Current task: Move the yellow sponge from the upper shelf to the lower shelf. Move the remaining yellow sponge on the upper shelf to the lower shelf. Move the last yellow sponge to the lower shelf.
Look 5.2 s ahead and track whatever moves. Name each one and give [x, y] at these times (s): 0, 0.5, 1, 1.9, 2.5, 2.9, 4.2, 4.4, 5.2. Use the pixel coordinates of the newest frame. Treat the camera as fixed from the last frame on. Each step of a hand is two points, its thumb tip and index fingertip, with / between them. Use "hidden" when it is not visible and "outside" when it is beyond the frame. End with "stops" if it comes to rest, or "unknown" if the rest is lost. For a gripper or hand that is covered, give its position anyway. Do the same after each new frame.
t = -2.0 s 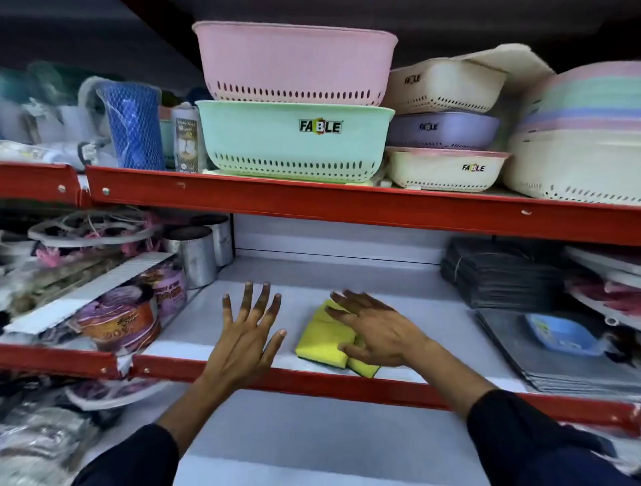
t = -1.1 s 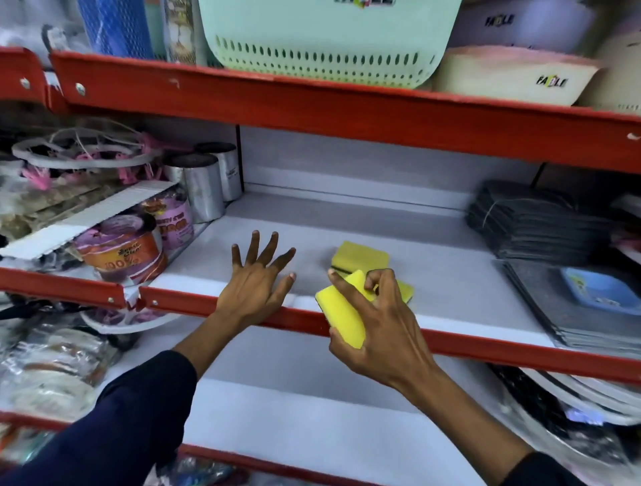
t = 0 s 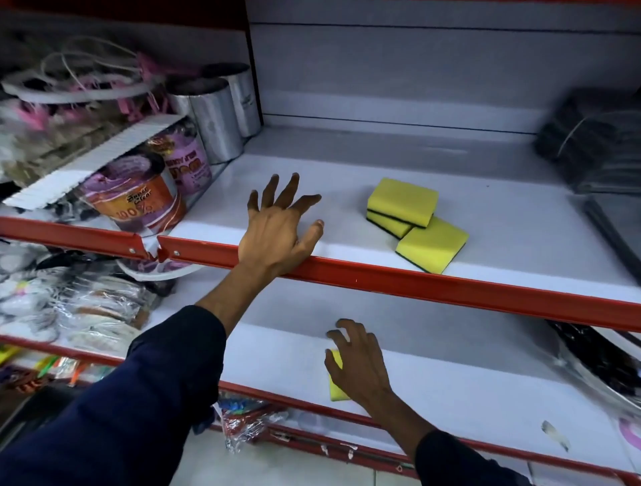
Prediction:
yellow sponge: [403, 201] [403, 201] [384, 198] [400, 347] [387, 375] [398, 391] stops
yellow sponge: [432, 245] [432, 245] [432, 245] [432, 245] [432, 245] [432, 245] [460, 335] [455, 369] [408, 387]
right hand: [327, 353]/[330, 335] [357, 242]/[360, 199] [379, 212]/[369, 179] [386, 367]/[382, 330] [373, 369]/[388, 341] [387, 312]/[379, 292] [433, 367]/[425, 308] [438, 404]/[423, 350] [396, 417]/[393, 364]

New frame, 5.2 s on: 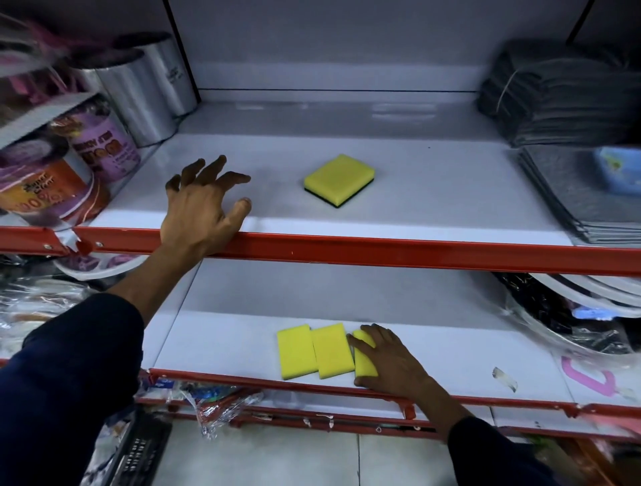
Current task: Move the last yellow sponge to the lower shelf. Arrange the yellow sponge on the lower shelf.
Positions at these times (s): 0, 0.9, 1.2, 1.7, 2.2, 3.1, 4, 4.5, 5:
yellow sponge: [332, 350] [332, 350] [332, 350] [332, 350] [332, 350] [332, 350] [332, 350] [332, 350] [343, 357]
yellow sponge: [366, 353] [370, 354] [370, 354] [370, 354] [370, 354] [370, 354] [374, 362] [379, 365] [377, 366]
yellow sponge: [340, 179] [340, 179] [328, 177] [384, 197] [434, 342] [415, 350] [414, 366] stops
left hand: [243, 198]/[245, 177] [244, 202]/[247, 173] [242, 200]/[243, 163] [269, 202]/[258, 160] [348, 218]/[331, 172] [376, 297]/[383, 255] [371, 374]/[376, 349] [379, 379]/[383, 353] [340, 354]/[341, 333]
right hand: [355, 383]/[351, 333] [319, 195]/[336, 142] [310, 193]/[328, 147] [365, 235]/[363, 163] [430, 375]/[407, 325] [427, 342]/[416, 323] [412, 374]/[407, 347] [409, 375]/[404, 348] [411, 377]/[397, 348]

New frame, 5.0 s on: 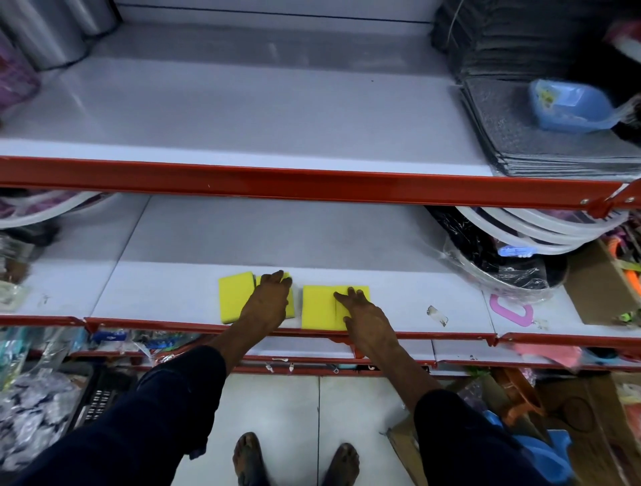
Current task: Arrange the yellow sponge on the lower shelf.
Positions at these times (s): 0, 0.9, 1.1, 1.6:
yellow sponge: [235, 297] [235, 297] [241, 296] [252, 303]
left hand: [282, 297]/[286, 278] [269, 302]/[275, 284] [234, 304]/[237, 280] [245, 312]/[253, 288]
right hand: [349, 316]/[338, 290] [347, 328]/[335, 291] stops

